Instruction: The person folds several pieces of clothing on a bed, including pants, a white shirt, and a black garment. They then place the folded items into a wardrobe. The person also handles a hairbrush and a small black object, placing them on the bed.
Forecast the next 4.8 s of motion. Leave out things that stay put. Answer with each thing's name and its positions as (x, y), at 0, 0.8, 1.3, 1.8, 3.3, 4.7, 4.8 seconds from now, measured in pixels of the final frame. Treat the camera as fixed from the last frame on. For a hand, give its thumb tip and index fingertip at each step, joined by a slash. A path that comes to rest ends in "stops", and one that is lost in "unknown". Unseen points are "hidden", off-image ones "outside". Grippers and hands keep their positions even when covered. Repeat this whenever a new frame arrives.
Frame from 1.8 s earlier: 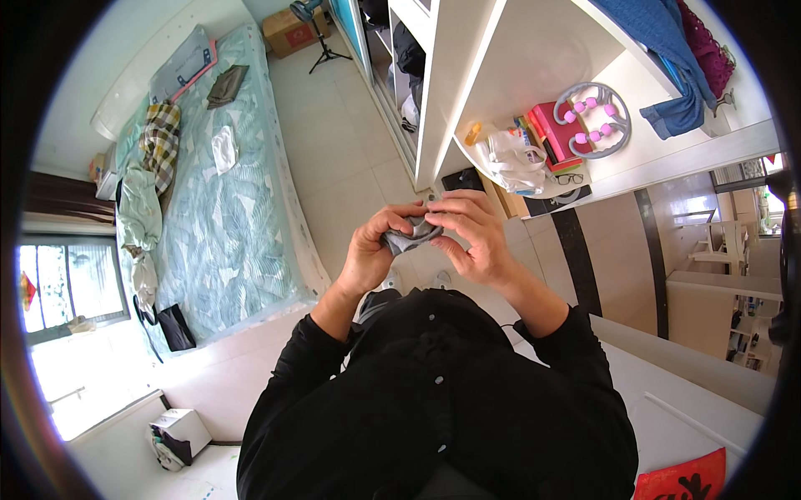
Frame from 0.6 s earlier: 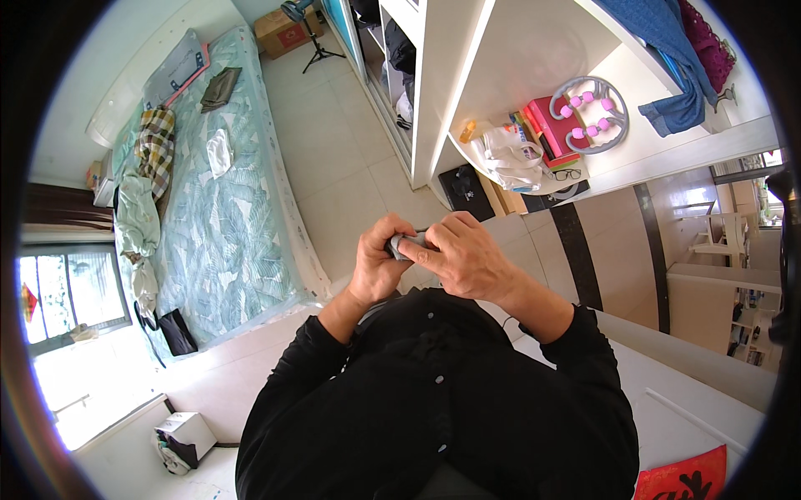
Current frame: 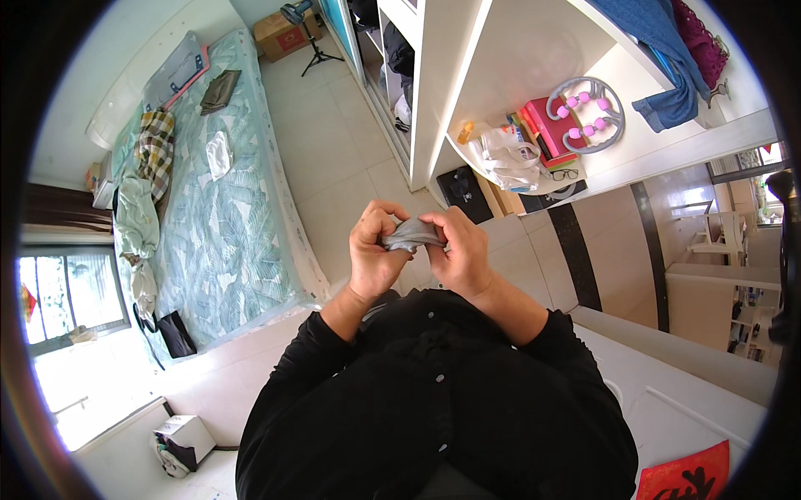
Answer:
grey socks: (413, 234) (418, 216) (407, 232) (449, 246) (474, 203) stops
left hand: (414, 244)/(396, 235) (408, 233)/(404, 206) (406, 229)/(395, 222) (406, 265)/(391, 258) (392, 317)/(385, 316) (359, 300)/(357, 302) (362, 322)/(358, 325)
right hand: (438, 235)/(428, 218) (428, 231)/(422, 223) (410, 242)/(418, 226) (452, 244)/(457, 246) (461, 239)/(467, 235) (507, 287)/(512, 286) (507, 276)/(511, 275)

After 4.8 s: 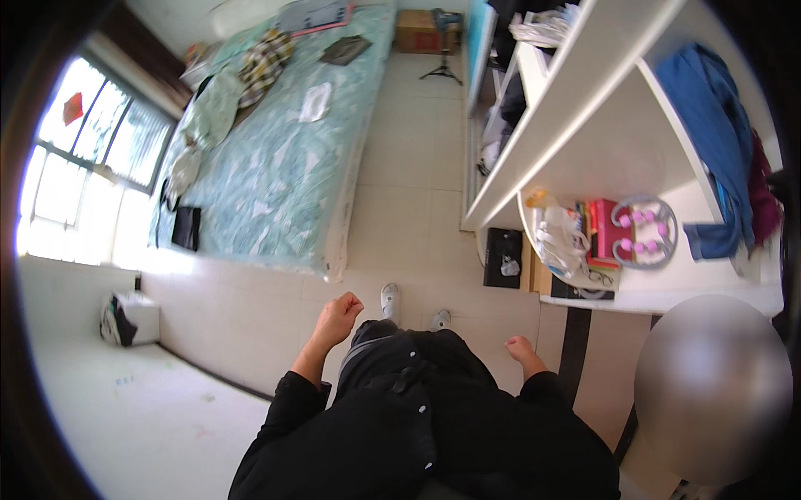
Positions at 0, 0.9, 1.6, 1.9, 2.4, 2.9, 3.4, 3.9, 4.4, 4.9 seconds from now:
folded white shirt: (314, 102) (314, 102) (314, 102) (314, 102) (314, 102) (314, 102) (314, 102) (320, 127) (314, 101) (338, 49)
left hand: (361, 307)/(356, 308) (286, 301)/(284, 307) (304, 212)/(301, 218) (315, 154)/(313, 159) (323, 91)/(320, 96) (319, 85)/(315, 90) (344, 86)/(343, 92) (318, 142)/(316, 159) (318, 120)/(319, 126) (341, 63)/(340, 64)
right hand: (504, 343)/(507, 344) (444, 283)/(450, 280) (443, 209)/(450, 208) (436, 148)/(441, 148) (442, 135)/(448, 139) (402, 77)/(404, 81) (361, 60)/(372, 66) (352, 86)/(354, 90) (323, 104)/(325, 107) (355, 47)/(357, 49)

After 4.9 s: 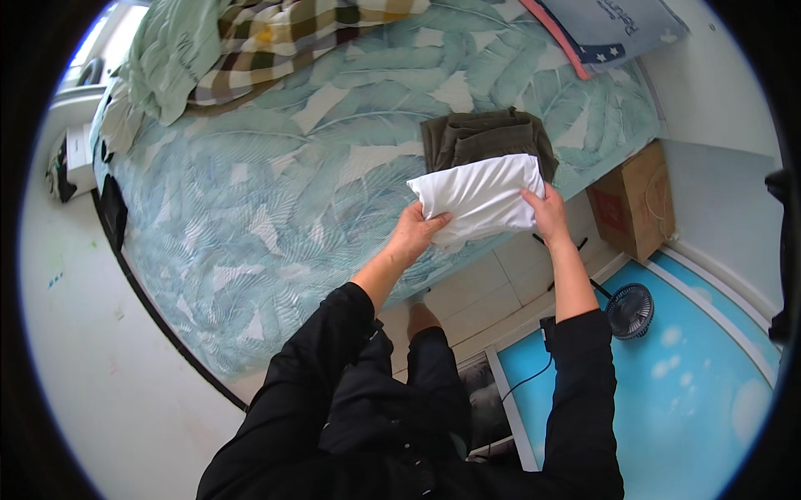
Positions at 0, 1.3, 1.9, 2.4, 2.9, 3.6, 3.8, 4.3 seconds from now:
folded white shirt: (479, 199) (323, 409) (217, 457) (201, 451) (175, 440) (113, 368) (103, 343) (87, 288)
folded olive pants: (488, 140) (279, 372) (189, 434) (182, 436) (159, 422) (100, 347) (92, 320) (83, 264)
left hand: (450, 215)/(450, 206) (315, 407)/(302, 382) (227, 454)/(220, 434) (215, 454)/(209, 440) (184, 439)/(181, 427) (117, 369)/(114, 355) (103, 341)/(103, 327) (87, 277)/(89, 264)
right hand: (524, 190)/(526, 182) (359, 368)/(352, 346) (226, 430)/(225, 417) (203, 427)/(202, 417) (183, 424)/(182, 413) (124, 356)/(124, 345) (117, 334)/(119, 322) (106, 290)/(112, 280)

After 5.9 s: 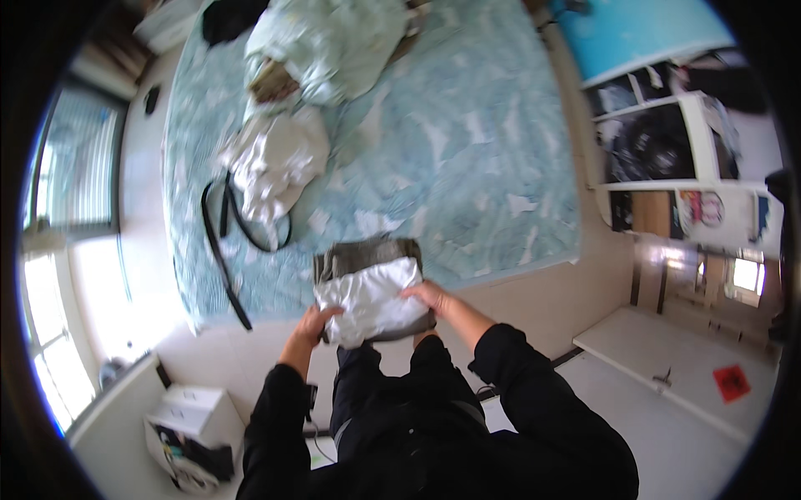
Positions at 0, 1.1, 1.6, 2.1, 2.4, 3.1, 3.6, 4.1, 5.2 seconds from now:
folded white shirt: (369, 300) (549, 353) (594, 332) (625, 296) (643, 273) (649, 217) (647, 164) (653, 120) (684, 89)
folded olive pants: (367, 256) (574, 325) (610, 310) (636, 277) (650, 250) (652, 194) (647, 142) (654, 101) (687, 79)
left hand: (340, 312)/(341, 302) (551, 347)/(538, 334) (603, 321)/(587, 309) (633, 282)/(620, 277) (648, 263)/(637, 259) (649, 211)/(640, 209) (656, 157)/(645, 151) (661, 114)/(652, 106) (692, 74)/(681, 72)
right hand: (400, 294)/(394, 291) (558, 367)/(547, 359) (594, 349)/(585, 345) (626, 314)/(618, 312) (647, 284)/(638, 281) (655, 225)/(649, 225) (649, 175)/(642, 174) (656, 131)/(648, 129) (696, 119)/(678, 118)

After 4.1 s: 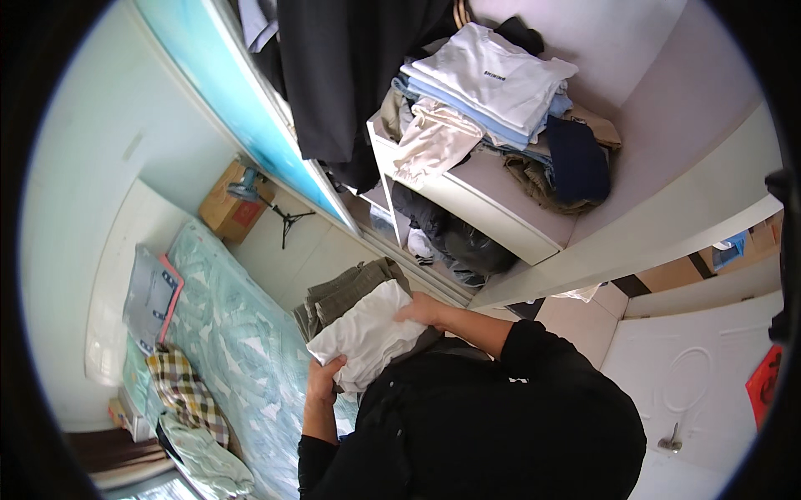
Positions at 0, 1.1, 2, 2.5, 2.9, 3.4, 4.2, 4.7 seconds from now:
folded white shirt: (367, 335) (322, 248) (367, 270) (298, 267) (233, 256) (217, 250) (231, 257) (236, 265)
folded olive pants: (348, 291) (319, 188) (417, 195) (287, 205) (219, 228) (212, 223) (226, 229) (229, 237)
blue sliding wardrobe door: (232, 94) (232, 94) (232, 94) (232, 94) (219, 109) (225, 119) (230, 130) (229, 149)
left hand: (346, 359)/(339, 338) (270, 251)/(289, 227) (311, 255)/(327, 220) (251, 288)/(256, 255) (213, 278)/(219, 257) (201, 266)/(209, 251) (212, 270)/(221, 258) (220, 274)/(228, 265)
right hand: (396, 318)/(395, 309) (406, 228)/(402, 245) (432, 280)/(450, 233) (350, 226)/(352, 216) (287, 154)/(301, 127) (301, 122)/(318, 110) (268, 113)/(288, 100) (264, 109)/(282, 97)

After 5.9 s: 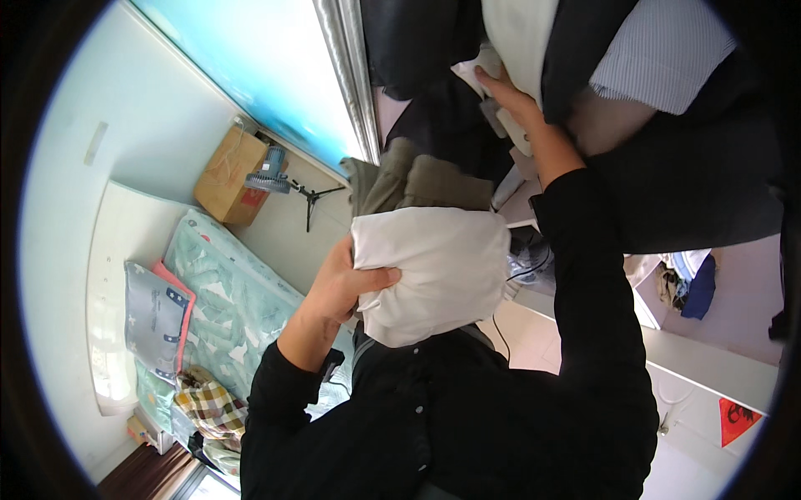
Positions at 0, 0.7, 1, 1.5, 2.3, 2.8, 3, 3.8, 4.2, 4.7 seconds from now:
folded white shirt: (431, 272) (454, 155) (433, 146) (457, 164) hidden hidden hidden hidden hidden hidden
folded olive pants: (419, 184) (467, 121) hidden hidden hidden hidden hidden hidden hidden hidden
blue sliding wardrobe door: (263, 69) (263, 69) (263, 69) (263, 69) outside outside outside outside outside outside
long black garment: (695, 194) (695, 194) (695, 194) (695, 194) (662, 167) (646, 171) (646, 171) (646, 171) (659, 120) (669, 104)
left hand: (398, 272)/(401, 232) (425, 144)/(417, 133) (424, 150)/(405, 131) (355, 166)/(338, 137) (378, 171)/(368, 134) (430, 202)/(422, 166) (438, 204)/(422, 170) (436, 221)/(431, 180) (454, 233)/(455, 192) (491, 259)/(495, 220)
right hand: (473, 67)/(501, 54) (475, 129)/(482, 111) (428, 188)/(437, 157) (391, 206)/(417, 183) (492, 167)/(545, 138) (478, 206)/(505, 193) (441, 210)/(446, 217) (472, 232)/(482, 230) (531, 176)/(545, 146) (616, 179)/(584, 152)

